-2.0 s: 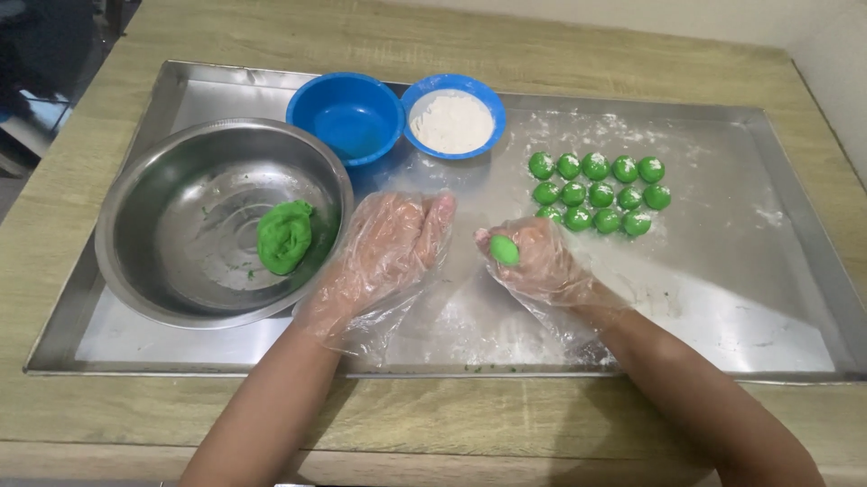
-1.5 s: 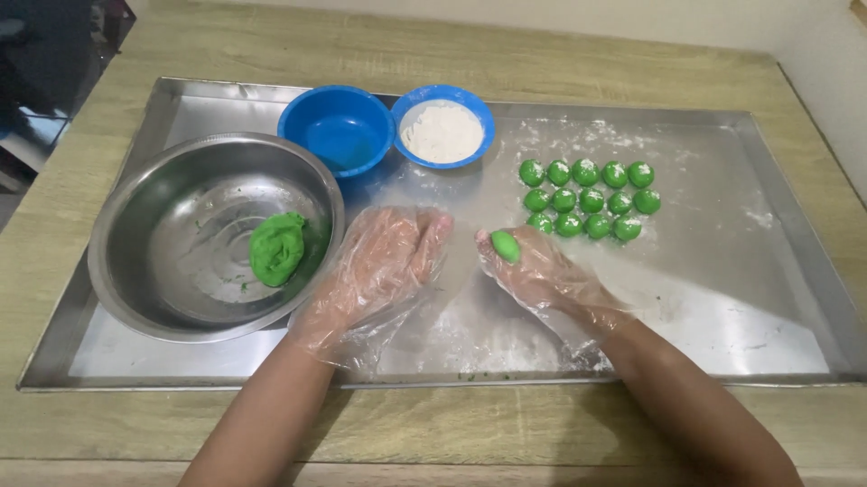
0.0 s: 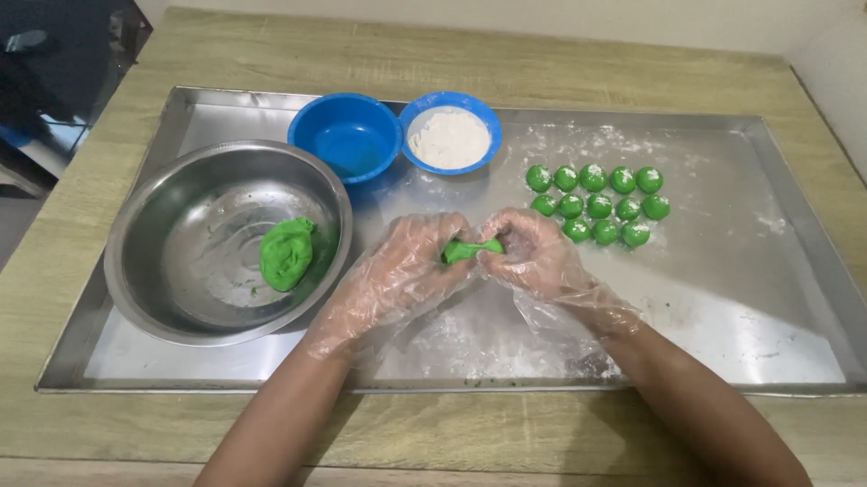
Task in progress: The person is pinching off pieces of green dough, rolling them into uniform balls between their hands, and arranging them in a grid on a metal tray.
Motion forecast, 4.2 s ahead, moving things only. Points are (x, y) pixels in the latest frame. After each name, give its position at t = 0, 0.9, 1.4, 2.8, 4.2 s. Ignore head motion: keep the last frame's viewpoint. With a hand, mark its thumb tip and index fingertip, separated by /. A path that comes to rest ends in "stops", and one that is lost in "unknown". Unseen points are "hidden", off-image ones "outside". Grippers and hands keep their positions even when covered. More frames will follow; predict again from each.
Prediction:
small green dough ball: (474, 249) (492, 269) (466, 250) hidden (481, 292)
green dough scrap: hidden (444, 235) (420, 241) (422, 247) (435, 222)
left hand: (471, 257)/(457, 261) (446, 235)/(436, 242) (422, 239)/(408, 243) (402, 237)/(392, 245) (425, 230)/(425, 228)
right hand: (486, 262)/(478, 238) (495, 273)/(486, 263) (482, 256)/(469, 229) (481, 255)/(465, 242) (466, 297)/(459, 293)

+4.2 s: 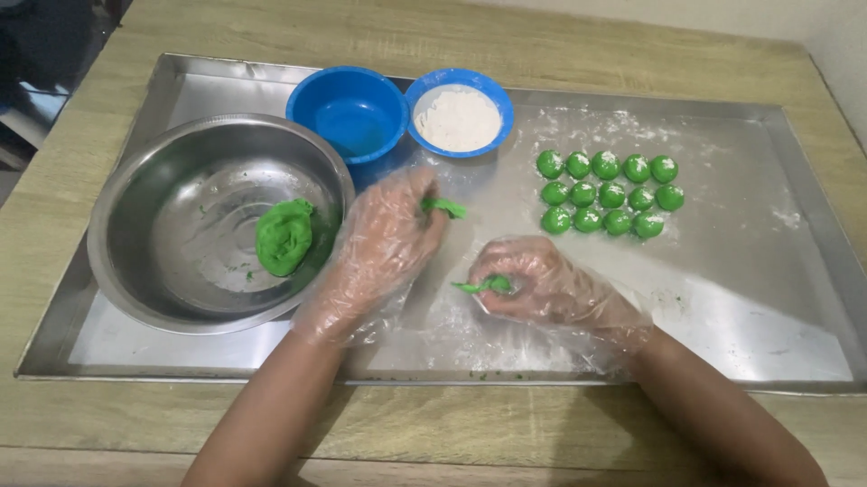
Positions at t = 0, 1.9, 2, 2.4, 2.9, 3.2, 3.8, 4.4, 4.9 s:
small green dough ball: (490, 284) hidden hidden hidden hidden (472, 248) hidden hidden hidden
green dough scrap: (443, 208) (426, 232) (426, 231) (429, 227) (430, 229) hidden hidden hidden hidden
left hand: (433, 216)/(432, 214) (384, 224)/(373, 235) (384, 224)/(371, 242) (390, 219)/(374, 234) (398, 212)/(382, 221) (396, 212)/(382, 223) (381, 232)/(371, 241) (382, 230)/(372, 239) (382, 225)/(378, 235)
right hand: (474, 289)/(467, 284) (466, 260)/(469, 207) (495, 254)/(464, 215) (463, 277)/(446, 239) (440, 228)/(454, 179) (449, 328)/(450, 268) (440, 240)/(444, 181) (455, 302)/(468, 243) (451, 237)/(452, 197)

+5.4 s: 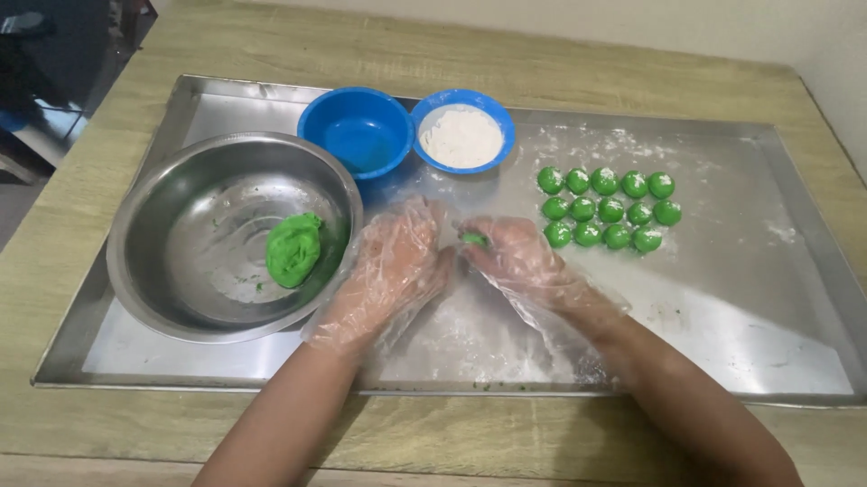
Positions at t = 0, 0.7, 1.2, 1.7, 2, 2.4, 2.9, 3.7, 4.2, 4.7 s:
small green dough ball: (474, 239) (477, 229) (473, 223) (473, 222) (473, 234) (460, 220) (462, 218) (465, 224) (469, 233) (474, 223)
left hand: (436, 243)/(426, 222) (497, 247)/(484, 224) (465, 204)/(446, 237) (477, 220)/(459, 250) (482, 209)/(463, 253) (472, 223)/(464, 231) (479, 214)/(468, 228) (480, 233)/(466, 250) (491, 230)/(476, 232) (484, 239)/(479, 218)
right hand: (451, 232)/(459, 219) (475, 224)/(468, 201) (462, 240)/(464, 197) (474, 233)/(473, 202) (469, 245)/(460, 230) (469, 228)/(474, 218) (479, 224)/(477, 209) (490, 218)/(485, 215) (466, 237)/(470, 213) (489, 219)/(500, 224)

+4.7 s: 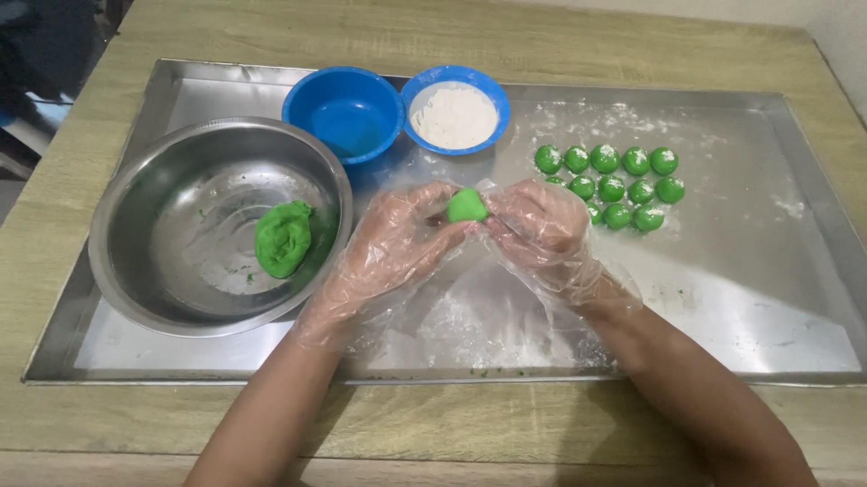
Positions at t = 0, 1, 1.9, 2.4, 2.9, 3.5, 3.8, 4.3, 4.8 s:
small green dough ball: (466, 207) (458, 209) (478, 196) (474, 208) (479, 213) (519, 209) (502, 210) (489, 223) (502, 228)
left hand: (476, 223)/(471, 201) (450, 212)/(438, 224) (462, 206)/(467, 198) (465, 214)/(472, 169) (476, 225)/(476, 220) (481, 231)/(468, 227) (439, 218)/(426, 213) (435, 235)/(419, 232) (417, 241)/(411, 249)
right hand: (481, 202)/(493, 207) (457, 227)/(453, 194) (497, 189)/(486, 191) (495, 199)/(491, 212) (479, 229)/(472, 160) (474, 194)/(472, 167) (474, 208)/(477, 206) (485, 186)/(470, 213) (465, 200)/(492, 251)

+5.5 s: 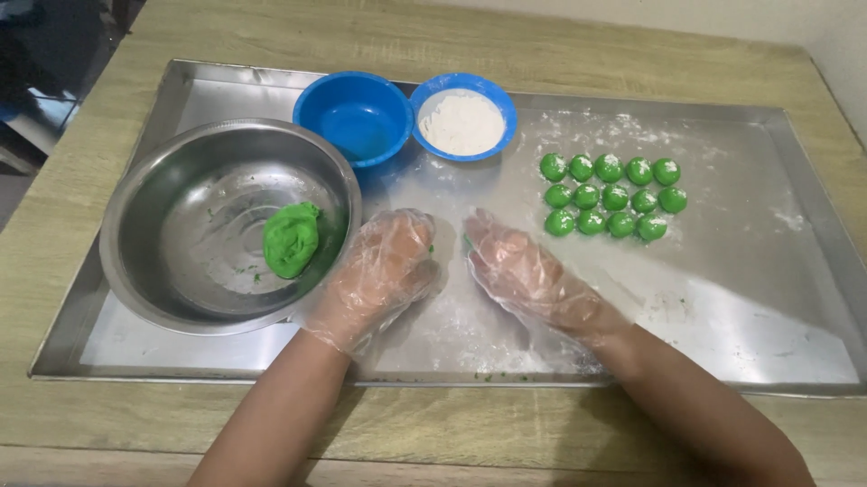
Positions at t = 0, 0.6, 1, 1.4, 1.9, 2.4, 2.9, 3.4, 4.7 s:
small green dough ball: (469, 243) (470, 212) (470, 223) (470, 238) (459, 220) (463, 214) (464, 229) (468, 212) (480, 207)
left hand: (423, 265)/(403, 259) (401, 255)/(405, 264) (426, 258)/(418, 263) (429, 259)/(430, 252) (462, 259)/(451, 239) (457, 221)/(442, 236) (463, 213)/(456, 232) (446, 211)/(473, 186) (488, 215)/(488, 199)
right hand: (522, 271)/(489, 234) (446, 247)/(471, 189) (458, 309)/(447, 253) (525, 255)/(475, 222) (470, 227)/(466, 209) (471, 217)/(465, 205) (467, 233)/(465, 210) (467, 225)/(472, 190) (476, 219)/(485, 193)

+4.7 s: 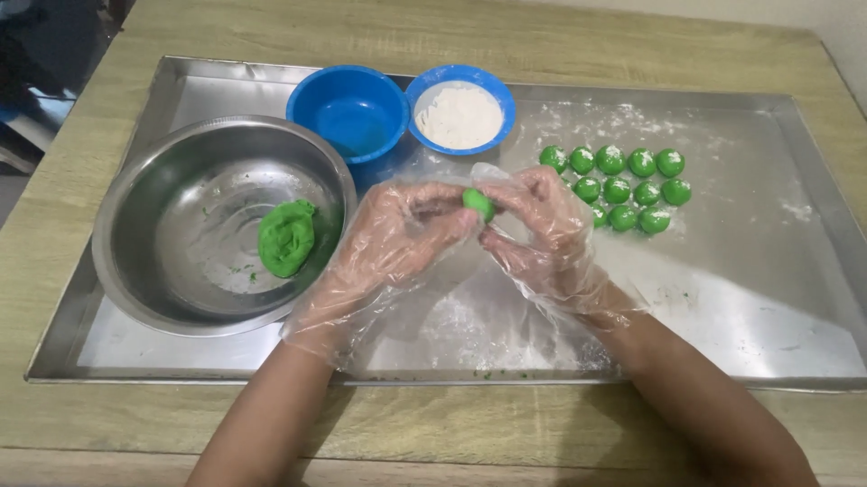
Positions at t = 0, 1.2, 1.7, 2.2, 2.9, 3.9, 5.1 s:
small green dough ball: (477, 204) (470, 223) (473, 214) (456, 197) (457, 206) (461, 210) (473, 215)
left hand: (484, 213)/(485, 196) (490, 244)/(482, 223) (480, 236)/(479, 196) (483, 208)/(475, 189) (478, 224)/(469, 189) (474, 227)/(468, 204) (448, 196)/(450, 212)
right hand: (474, 216)/(482, 190) (457, 242)/(461, 201) (462, 224)/(476, 189) (460, 218)/(464, 189) (475, 216)/(472, 193) (461, 221)/(473, 174) (454, 229)/(456, 197)

